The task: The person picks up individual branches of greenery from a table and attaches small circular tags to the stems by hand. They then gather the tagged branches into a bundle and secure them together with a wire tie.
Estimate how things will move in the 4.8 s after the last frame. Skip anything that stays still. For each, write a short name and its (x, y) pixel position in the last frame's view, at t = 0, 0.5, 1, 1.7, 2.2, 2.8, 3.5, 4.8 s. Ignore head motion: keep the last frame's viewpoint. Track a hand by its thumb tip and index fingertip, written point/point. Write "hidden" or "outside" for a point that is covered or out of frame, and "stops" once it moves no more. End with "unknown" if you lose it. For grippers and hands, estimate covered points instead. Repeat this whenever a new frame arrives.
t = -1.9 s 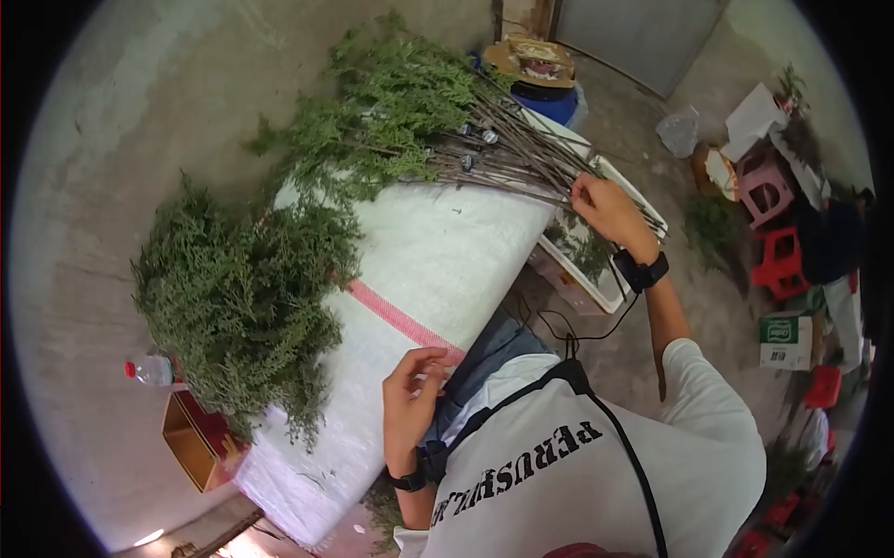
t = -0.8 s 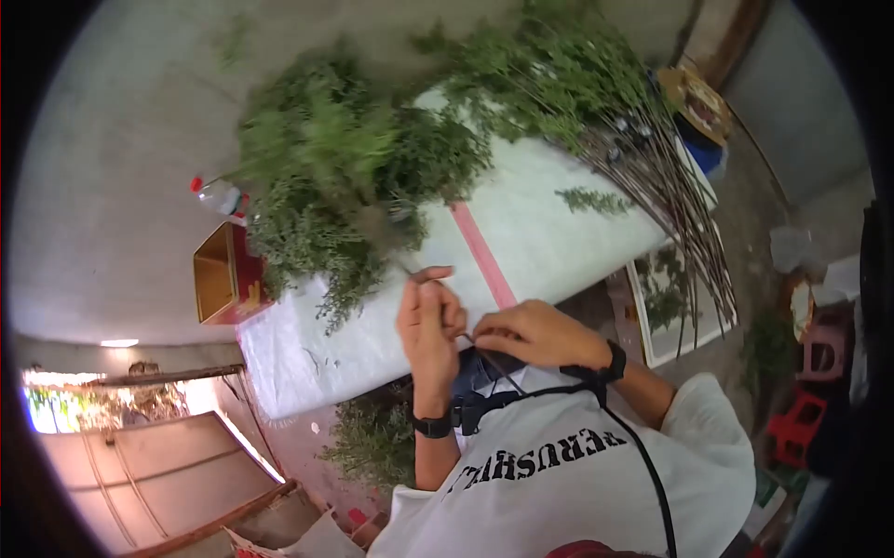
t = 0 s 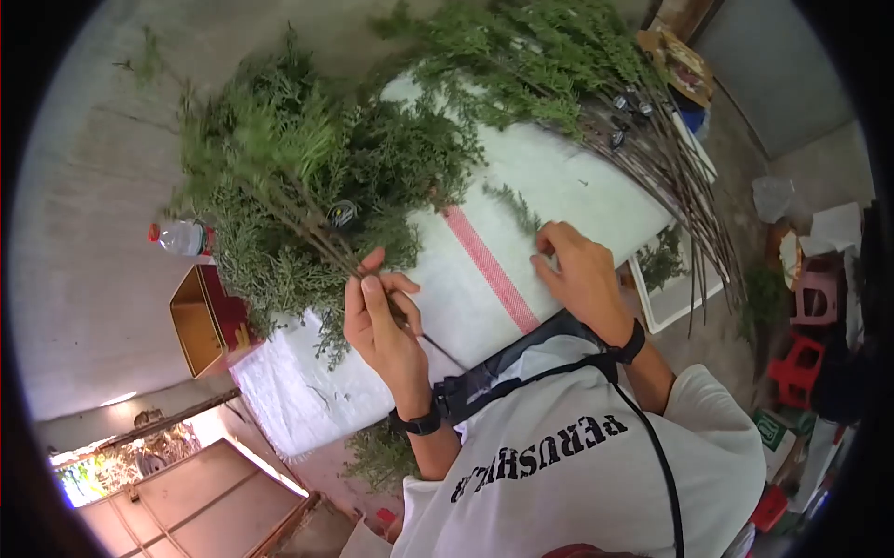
long forked greenery branch with round black tag: (296, 223) (388, 186) (459, 156) (478, 153) (479, 152) (458, 158) (445, 169) (333, 219)
small green cypress sprig: (517, 209) (534, 186) (536, 175) (526, 187) (516, 192) (491, 190) (484, 210) (525, 232)
left hand: (363, 277)/(369, 255) (432, 256)/(440, 252) (482, 254)/(482, 251) (492, 254)/(488, 241) (487, 255)/(487, 246) (467, 263)/(473, 257) (452, 278)/(457, 262) (412, 301)/(404, 298)
right hand: (536, 256)/(548, 241) (563, 229)/(574, 209) (526, 206)/(501, 216) (509, 228)/(490, 230) (500, 235)/(489, 233) (480, 241)/(476, 237) (466, 267)/(462, 255) (540, 239)/(537, 221)

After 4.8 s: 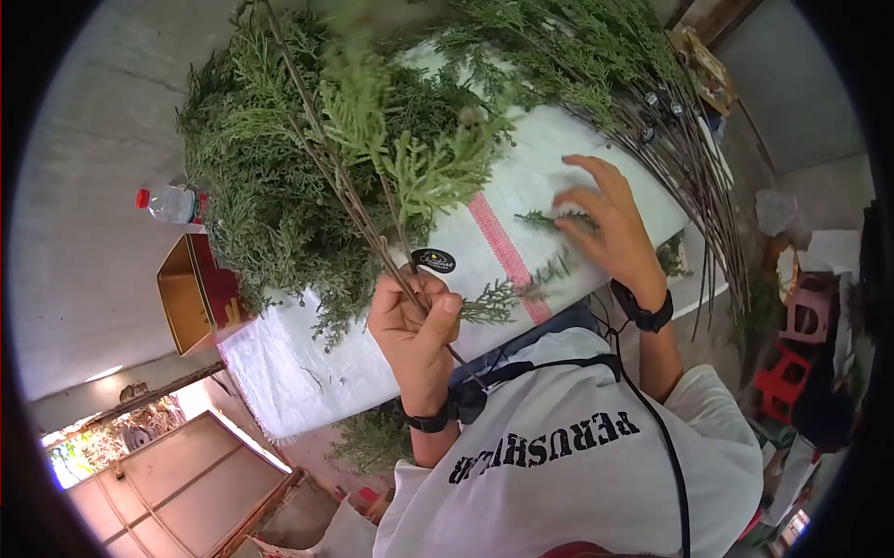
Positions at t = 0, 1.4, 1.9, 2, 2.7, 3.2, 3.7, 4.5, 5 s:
long forked greenery branch with round black tag: (349, 188) (492, 179) (437, 183) (414, 184) (253, 489) (287, 539) (254, 462) (430, 169) (459, 128)
small green cypress sprig: (552, 220) (561, 237) (472, 343) (463, 353) (391, 427) hidden hidden hidden hidden
left hand: (436, 288)/(425, 284) (475, 316)/(482, 309) (455, 326)/(459, 316) (452, 329)/(453, 317) (308, 489)/(303, 476) (336, 532)/(323, 517) (308, 467)/(309, 466) (467, 276)/(468, 275) (496, 252)/(499, 256)
right hand: (566, 229)/(565, 210) (527, 289)/(511, 275) (483, 304)/(469, 290) (473, 316)/(459, 296) (386, 438)/(374, 435) (416, 414)/(391, 399) (343, 352)/(323, 345) (599, 208)/(619, 207) (574, 144)/(580, 126)

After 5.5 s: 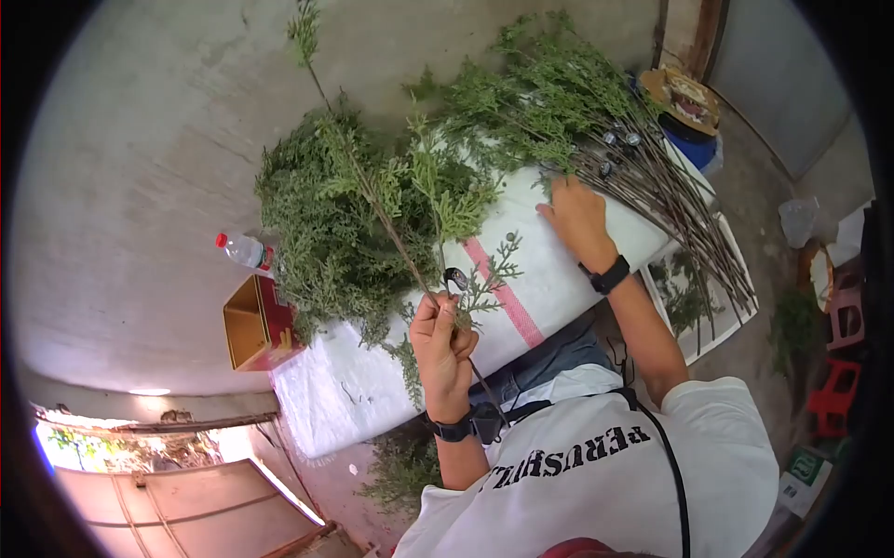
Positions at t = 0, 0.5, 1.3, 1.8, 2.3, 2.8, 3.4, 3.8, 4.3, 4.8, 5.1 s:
long forked greenery branch with round black tag: (398, 230) (410, 231) (460, 269) (446, 274) (451, 257) (468, 210) (423, 207) (403, 227) (416, 213) (418, 212) (426, 208)
small green cypress sprig with berry: (548, 181) (535, 244) (534, 244) (537, 270) (535, 261) (535, 222) (470, 212) (443, 221) (445, 211) (452, 215) (470, 205)
left hand: (445, 304)/(450, 304) (457, 303)/(462, 303) (499, 341)/(502, 338) (491, 346)/(492, 341) (487, 318)/(486, 314) (496, 269)/(496, 267) (441, 271)/(450, 269) (409, 286)/(427, 283) (423, 271)/(439, 264) (427, 267)/(443, 260) (441, 272)/(450, 263)
right hand: (552, 209)/(557, 194) (563, 248)/(563, 244) (537, 276)/(546, 279) (506, 331)/(489, 331) (506, 300)/(488, 310) (512, 256)/(496, 268) (456, 258)/(447, 254) (429, 271)/(428, 257) (434, 241)/(448, 251) (448, 239)/(446, 239) (456, 238)/(452, 231)

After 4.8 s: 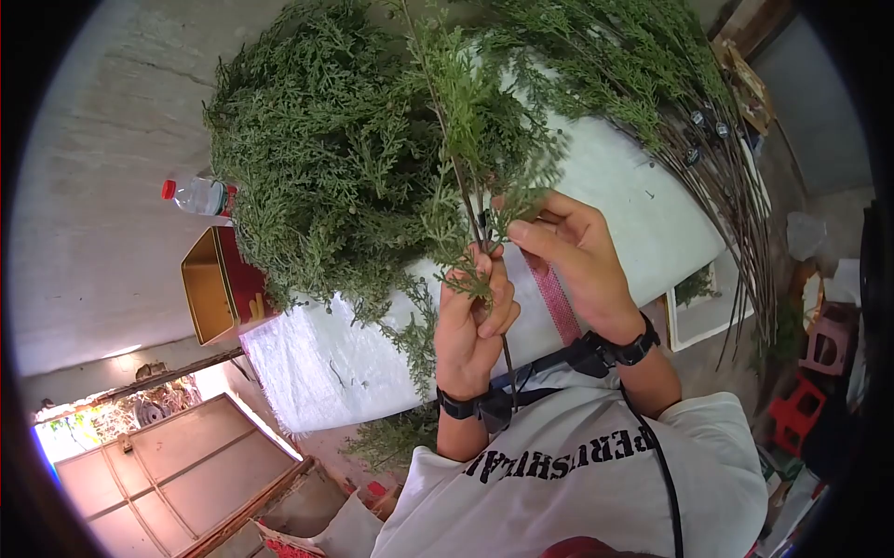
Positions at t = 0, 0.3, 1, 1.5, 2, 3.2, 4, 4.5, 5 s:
long forked greenery branch with round black tag: (461, 167) (476, 165) (469, 150) (524, 135) (537, 143) (617, 165) (623, 172) (626, 161) (623, 177)
small green cypress sprig with berry: (524, 188) (560, 184) (594, 161) (676, 138) (583, 179) hidden hidden hidden hidden
left hand: (470, 258)/(494, 250) (492, 270)/(505, 256) (494, 268)/(498, 251) (533, 245)/(515, 224) (571, 270)/(559, 253) (579, 288)/(571, 288) (573, 287)/(563, 288) (570, 288)/(557, 293) (563, 290)/(552, 284)
right hand: (515, 228)/(509, 224) (531, 232)/(522, 217) (582, 189)/(570, 187) (664, 170)/(660, 138) (571, 222)/(553, 165) (624, 243)/(583, 198) (600, 234)/(590, 203) (594, 250)/(607, 216) (565, 290)/(566, 203)

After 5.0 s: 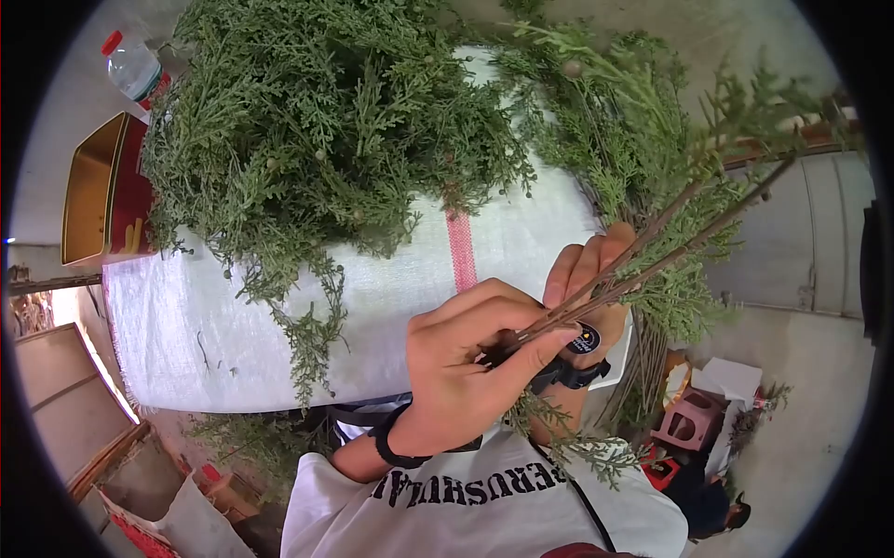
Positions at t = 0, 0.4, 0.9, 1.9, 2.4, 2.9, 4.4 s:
long forked greenery branch with round black tag: (650, 251) (602, 212) (77, 380) (524, 213) (494, 283) (500, 289) (466, 450)
small green cypress sprig with berry: hidden hidden hidden (625, 369) (570, 405) (559, 398) hidden
slender green cypress sprig: (313, 335) (313, 335) (313, 335) (313, 335) (313, 335) (313, 335) (364, 293)
left hand: (548, 334)/(541, 325) (536, 332)/(524, 304) (180, 442)/(185, 418) (495, 403)/(489, 379) (455, 421)/(451, 396) (455, 420)/(452, 399) (421, 479)/(427, 459)
right hand: (567, 336)/(592, 253) (565, 317)/(565, 234) (326, 339)/(326, 315) (569, 400)/(586, 297) (495, 393)/(510, 325) (494, 397)/(510, 334) (341, 320)/(327, 296)

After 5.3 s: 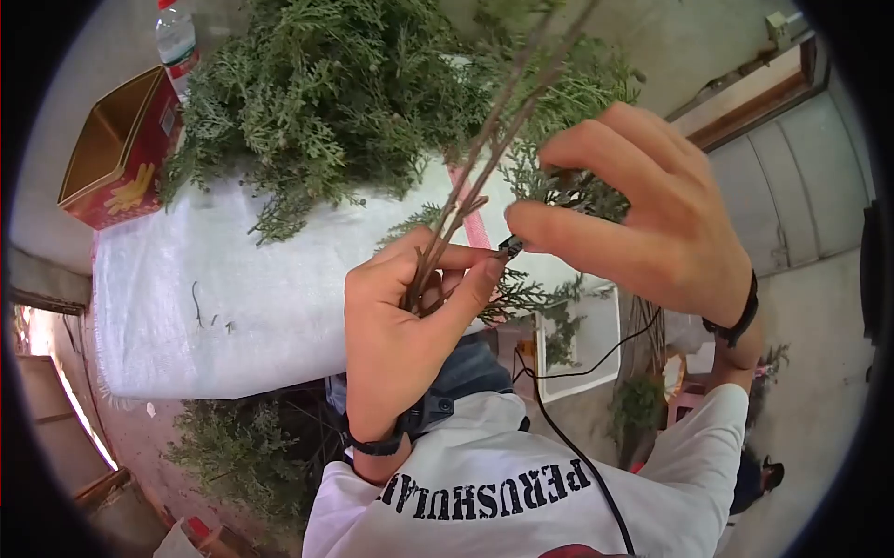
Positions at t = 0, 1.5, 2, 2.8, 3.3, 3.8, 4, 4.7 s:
long forked greenery branch with round black tag: (492, 153) (500, 160) (463, 164) (388, 119) (348, 122) (395, 123) (403, 126) (417, 134)
slender green cypress sprig: (416, 223) (416, 223) (416, 223) (451, 226) (480, 229) (513, 203) (522, 204) (528, 208)
left hand: (489, 268)/(486, 260) (486, 278)/(486, 268) (465, 264)/(470, 246) (397, 224)/(427, 202) (373, 221)/(378, 206) (417, 244)/(415, 227) (418, 248)/(416, 227) (433, 243)/(434, 226)
right hand: (570, 241)/(542, 212) (529, 250)/(514, 231) (530, 246)/(504, 229) (440, 214)/(469, 217) (455, 220)/(456, 207) (470, 217)/(463, 190) (474, 219)/(471, 195) (483, 218)/(484, 196)

